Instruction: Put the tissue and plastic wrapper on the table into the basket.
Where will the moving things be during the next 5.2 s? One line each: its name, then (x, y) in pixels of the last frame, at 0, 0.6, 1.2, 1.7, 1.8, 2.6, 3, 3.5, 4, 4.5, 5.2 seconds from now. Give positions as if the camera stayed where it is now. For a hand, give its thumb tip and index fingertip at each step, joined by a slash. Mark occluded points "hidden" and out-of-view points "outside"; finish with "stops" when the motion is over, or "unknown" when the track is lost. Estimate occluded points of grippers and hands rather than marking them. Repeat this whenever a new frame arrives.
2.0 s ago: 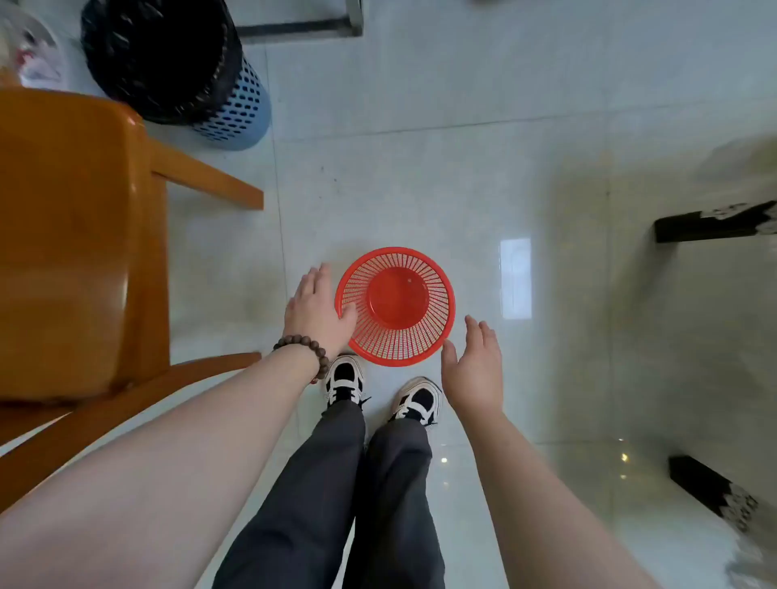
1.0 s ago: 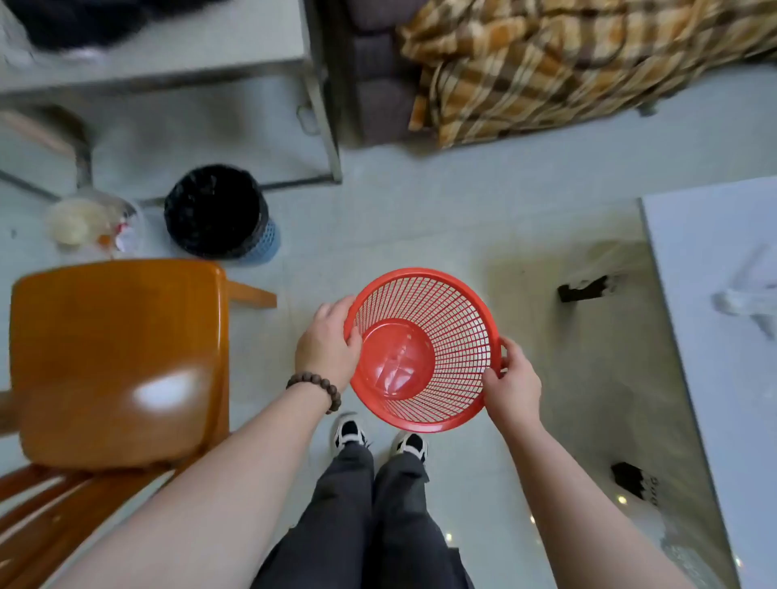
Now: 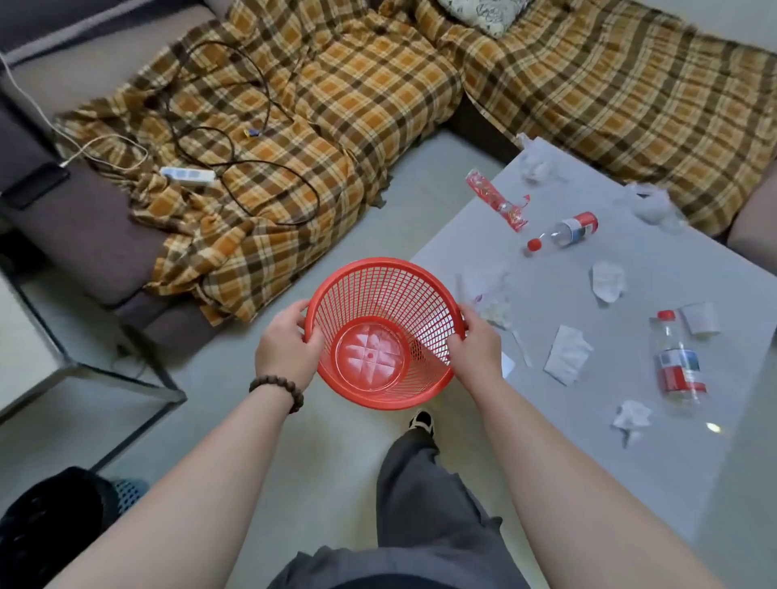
red plastic basket: (385, 333) (396, 242) (377, 233) (409, 211) (423, 208) (440, 226) (431, 243) (433, 243) (458, 246) (464, 249) (472, 273)
clear pink-printed plastic wrapper: (482, 284) (482, 284) (476, 283) (467, 222) (449, 220) (422, 255) (414, 265) (413, 265) (426, 269) (438, 283) (460, 295)
twisted white tissue: (494, 313) (494, 313) (494, 313) (494, 313) (494, 313) (494, 313) (481, 316) (495, 300) (449, 230) (454, 253) (481, 275)
left hand: (319, 321)/(315, 300) (347, 231)/(344, 236) (341, 210)/(337, 210) (374, 185)/(368, 185) (388, 182)/(384, 183) (397, 202)/(396, 201) (394, 216)/(391, 220) (394, 220)/(397, 223) (411, 218)/(417, 216) (424, 220)/(429, 221) (442, 260)/(437, 257)
right hand: (458, 336)/(447, 307) (469, 248)/(487, 242) (461, 274)/(480, 258) (454, 201)/(477, 175) (438, 202)/(457, 172) (494, 286)/(511, 270) (463, 319)/(475, 304) (494, 302)/(493, 289) (442, 237)/(450, 215) (495, 269)/(520, 255) (523, 350)/(521, 342)

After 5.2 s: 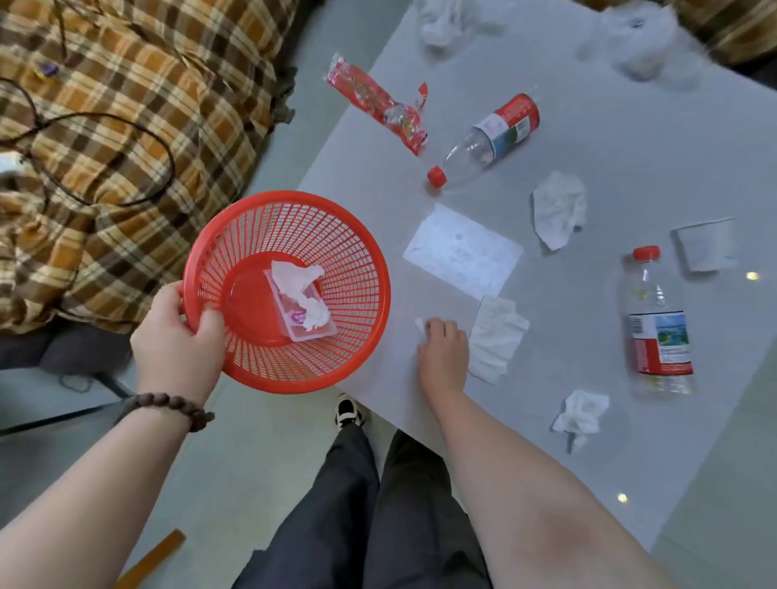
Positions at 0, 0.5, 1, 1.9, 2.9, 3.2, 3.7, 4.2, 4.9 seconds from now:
red plastic basket: (287, 291) (310, 314) (397, 335) (378, 309) (386, 354) (431, 336) (460, 358) (513, 407) (575, 577)
clear pink-printed plastic wrapper: (300, 311) (313, 332) (374, 356) (380, 331) (365, 379) (424, 368) (480, 388) (523, 434) outside
twisted white tissue: (301, 293) (314, 312) (339, 315) (385, 320) (378, 368) (428, 361) (477, 372) (524, 419) outside
thin white straw wrapper: (421, 328) (415, 292) (376, 319) (377, 292) (369, 337) (424, 330) (471, 352) (507, 394) hidden
flat white tissue: (495, 338) (495, 338) (495, 338) (485, 333) (319, 358) (371, 348) (435, 388) (460, 430) (495, 573)
small crumpled tissue: (582, 417) (582, 417) (582, 417) (582, 417) (582, 417) (576, 421) (566, 429) (608, 406) (539, 548)
left hand: (205, 302)/(206, 293) (226, 325)/(227, 306) (307, 332)/(311, 306) (302, 308)/(301, 291) (298, 341)/(302, 316) (353, 325)/(354, 299) (394, 384)/(393, 361) (427, 437)/(421, 406) outside/(454, 565)
right hand: (426, 346)/(427, 331) (422, 300)/(417, 304) (366, 313)/(375, 292) (492, 340)/(489, 342) (375, 370)/(406, 319) (552, 432)/(579, 406) (587, 436)/(570, 417) (636, 408)/(623, 381) (671, 570)/(713, 508)

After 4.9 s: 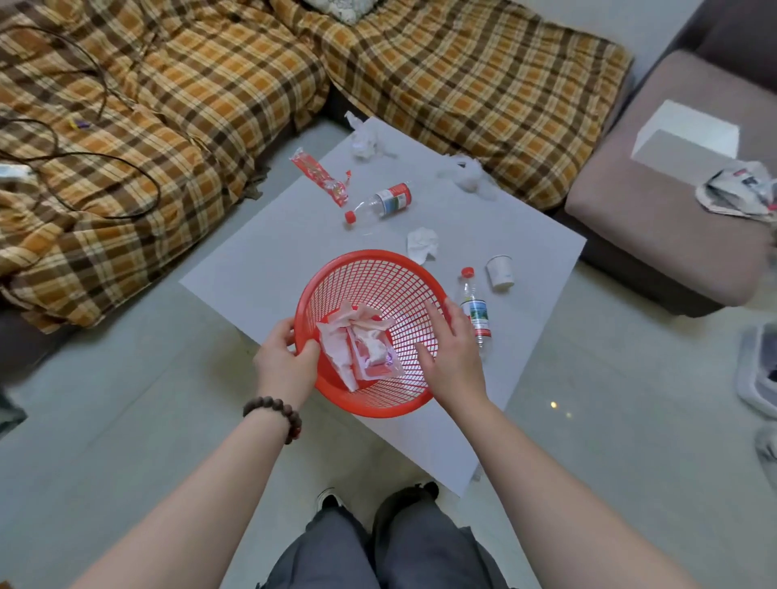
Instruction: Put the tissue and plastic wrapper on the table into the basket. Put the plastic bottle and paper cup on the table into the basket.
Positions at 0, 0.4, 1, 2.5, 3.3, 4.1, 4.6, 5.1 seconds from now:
red plastic basket: (373, 333) (422, 348) (582, 351) (460, 347) (475, 281) (484, 251) (487, 280) (499, 262)
clear pink-printed plastic wrapper: (375, 357) (429, 376) (599, 378) (479, 335) (493, 286) (503, 253) (504, 276) (517, 269)
twisted white tissue: (373, 349) (425, 363) (593, 366) (470, 336) (483, 285) (499, 251) (500, 275) hidden
flat white tissue: (338, 352) (395, 374) (596, 385) (469, 362) (483, 305) (508, 277) (507, 304) (522, 290)
small crumpled tissue: (358, 323) (414, 335) (577, 343) (451, 332) (466, 280) hidden hidden hidden
red-capped plastic bottle: (475, 311) (475, 311) hidden (476, 301) (499, 197) (466, 260) (465, 291) (483, 281)
white paper cup: (500, 272) (500, 272) (500, 272) (500, 272) (500, 272) (500, 272) (497, 274) (501, 226)
left hand: (310, 339)/(313, 320) (358, 348)/(366, 331) (524, 365)/(539, 347) (469, 377)/(449, 381) (469, 311)/(463, 307) (480, 278)/(472, 275) (484, 310)/(483, 296) (490, 289)/(481, 287)
right hand: (420, 339)/(430, 297) (492, 357)/(499, 311) (640, 353)/(635, 307) (471, 297)/(468, 270) (491, 193)/(490, 148) (504, 224)/(491, 200) (502, 282)/(485, 270) (512, 245)/(486, 219)

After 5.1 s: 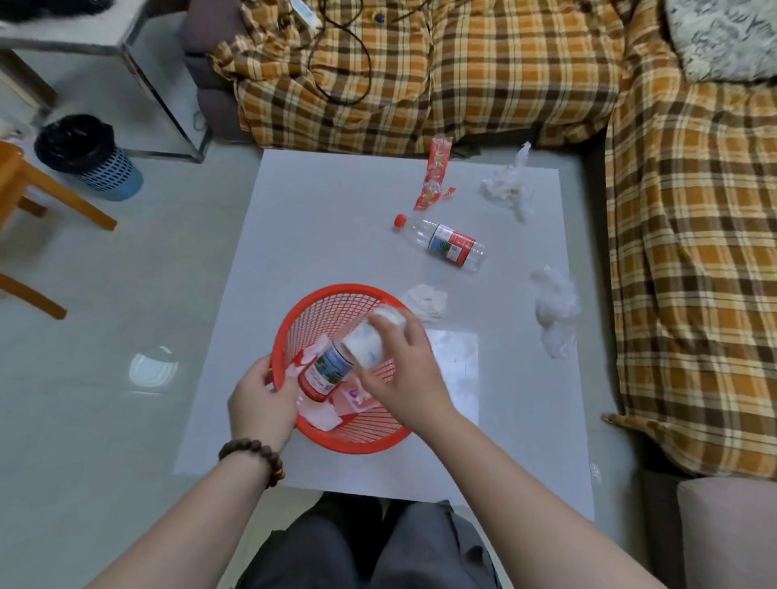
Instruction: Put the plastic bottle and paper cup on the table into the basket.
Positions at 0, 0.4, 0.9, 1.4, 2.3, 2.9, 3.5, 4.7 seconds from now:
red plastic basket: (351, 368) (355, 351) (324, 339) (332, 351) (425, 494) (676, 508) (746, 444) (516, 350)
clear pink-printed plastic wrapper: (356, 396) (358, 374) (361, 349) (363, 355) hidden hidden hidden hidden
flat white tissue: (318, 410) (327, 402) (302, 372) (307, 384) hidden hidden hidden hidden
red-capped plastic bottle: (330, 366) (364, 316) (320, 325) (323, 336) (408, 478) (663, 493) (739, 429) (505, 348)
white paper cup: (371, 338) (332, 361) (334, 372) (341, 383) (428, 571) outside outside (551, 375)
large crumpled tissue: (425, 301) (425, 301) (415, 300) (416, 301) (447, 501) (692, 518) (761, 448) (532, 344)
left hand: (291, 368)/(294, 358) (293, 356)/(298, 348) (279, 370)/(283, 352) (286, 388)/(289, 367) (349, 540)/(346, 523) (591, 538)/(607, 537) (677, 488)/(701, 489) (507, 399)/(509, 385)
right hand: (359, 366)/(368, 314) (322, 382)/(317, 316) (425, 317)/(421, 288) (433, 311)/(423, 308) (513, 498)/(538, 428) (774, 525)/outside outside (568, 327)/(534, 299)

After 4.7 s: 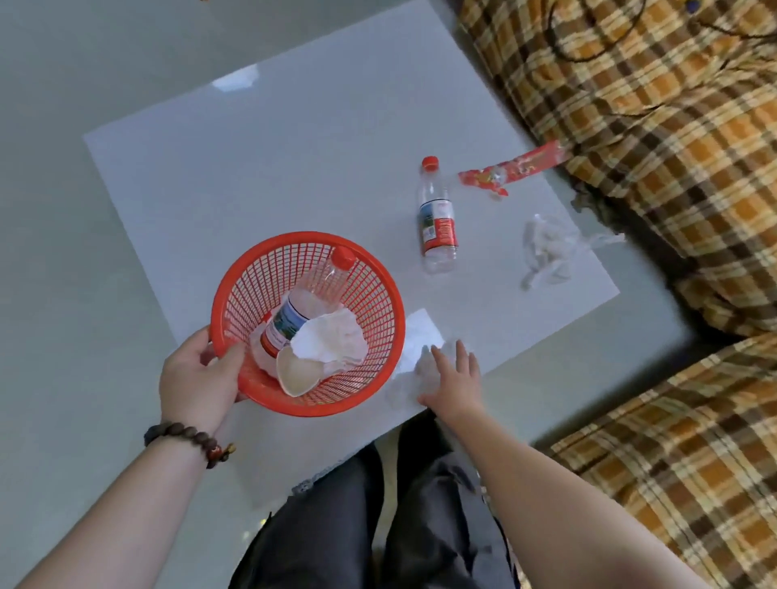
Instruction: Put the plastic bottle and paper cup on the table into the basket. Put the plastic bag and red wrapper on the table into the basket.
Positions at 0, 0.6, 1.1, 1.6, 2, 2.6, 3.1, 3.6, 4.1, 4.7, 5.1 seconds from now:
red plastic basket: (308, 323) (339, 283) (370, 268) (332, 263) (333, 285) (306, 303) (320, 319) (393, 300) (447, 241) (457, 238) (496, 201)
red-capped plastic bottle: (301, 310) (325, 269) (369, 211) (328, 215) (327, 233) (301, 247) (314, 252) (392, 238) (434, 194) (443, 192) (486, 148)
white paper cup: (299, 370) (339, 334) (368, 334) (351, 314) (362, 325) (326, 360) (323, 401) (412, 368) (485, 286) (493, 283) (523, 254)
large crumpled tissue: (330, 339) (361, 296) (364, 282) (366, 269) (371, 281) (345, 309) (384, 299) (424, 288) (490, 229) (495, 227) (532, 189)
translucent plastic bag: (419, 380) (463, 262) (325, 282) (307, 267) (314, 290) (269, 318) (256, 366) (352, 344) (459, 272) (467, 266) (495, 230)
red-capped plastic bottle: (436, 216) (436, 216) (436, 216) (436, 216) (425, 206) (335, 161) (281, 309) (363, 290) (429, 237) (440, 236) (476, 200)
crumpled whitish plastic bag: (554, 250) (554, 250) (554, 250) (554, 250) (554, 250) (554, 250) (554, 250) (554, 250) (554, 250) (547, 242) (601, 81)
left hand: (242, 337)/(250, 327) (277, 306)/(284, 297) (297, 291)/(294, 288) (277, 289)/(277, 288) (290, 335)/(288, 320) (241, 352)/(231, 341) (230, 366)/(234, 350) (324, 343)/(327, 338) (438, 291)/(427, 285) (445, 283)/(438, 275) (460, 247)/(465, 232)
right hand: (422, 392)/(434, 343) (467, 268)/(468, 243) (324, 294)/(311, 228) (435, 226)/(449, 191) (425, 246)/(418, 189) (347, 253)/(358, 113) (294, 381)/(271, 276) (404, 289)/(425, 196) (585, 247)/(582, 203) (577, 245)/(548, 237) (618, 118)/(606, 95)

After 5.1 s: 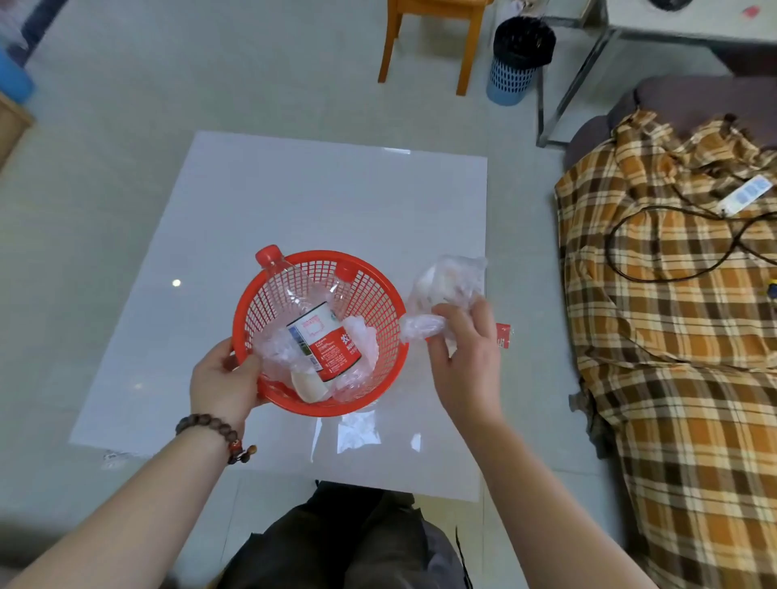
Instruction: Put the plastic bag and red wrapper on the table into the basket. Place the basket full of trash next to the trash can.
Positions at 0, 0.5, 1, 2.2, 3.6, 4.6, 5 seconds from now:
red plastic basket: (321, 333) (353, 337) (318, 324) (316, 327) (353, 329) (705, 429) (713, 376)
red-capped plastic bottle: (339, 290) (371, 288) (335, 280) (332, 277) (379, 277) (746, 381) (745, 331)
white paper cup: (311, 385) (339, 390) (315, 374) (300, 380) hidden hidden hidden
translucent plastic bag: (277, 350) (306, 353) (279, 340) (265, 341) (300, 325) (642, 418) (661, 370)
red-capped plastic bottle: (311, 322) (337, 324) (308, 313) (299, 316) (332, 312) (711, 415) (725, 361)
crumpled whitish plastic bag: (442, 295) (399, 307) (359, 308) (359, 288) (409, 317) (768, 422) (764, 366)
long red wrapper: (501, 335) (501, 335) (501, 335) (331, 311) (350, 378) (651, 464) (673, 418)
left hand: (263, 347)/(263, 338) (292, 341)/(293, 337) (265, 340)/(266, 331) (252, 344)/(252, 329) (287, 311)/(294, 317) (645, 399)/(622, 388) (660, 352)/(631, 342)
right hand: (438, 331)/(431, 308) (384, 336)/(387, 299) (440, 311)/(450, 288) (346, 325)/(336, 318) (432, 346)/(468, 307) outside outside

